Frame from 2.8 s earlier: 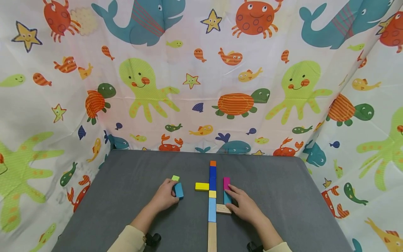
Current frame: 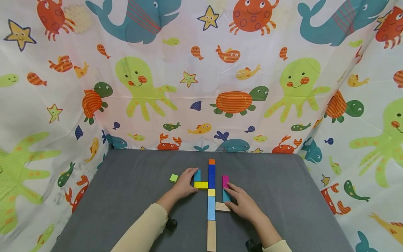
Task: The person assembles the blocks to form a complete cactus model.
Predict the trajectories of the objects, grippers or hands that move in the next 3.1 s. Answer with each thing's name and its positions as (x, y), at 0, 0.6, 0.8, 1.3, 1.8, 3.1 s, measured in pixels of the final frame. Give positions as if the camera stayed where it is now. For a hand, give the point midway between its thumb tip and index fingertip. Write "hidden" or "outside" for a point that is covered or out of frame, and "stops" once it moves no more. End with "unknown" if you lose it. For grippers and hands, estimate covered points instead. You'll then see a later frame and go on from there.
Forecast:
lime green cube: (174, 178) (174, 178) (174, 178) (179, 178) (190, 168) (199, 167)
left hand: (201, 178) (191, 172) (183, 174) (180, 177) (192, 167) (197, 168)

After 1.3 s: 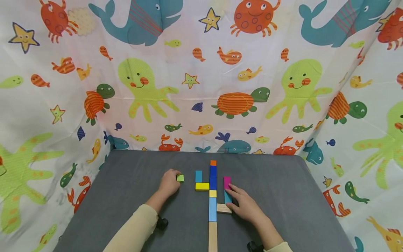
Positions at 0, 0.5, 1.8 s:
lime green cube: (180, 178) (192, 169) (200, 168)
left hand: (181, 178) (193, 168) (198, 169)

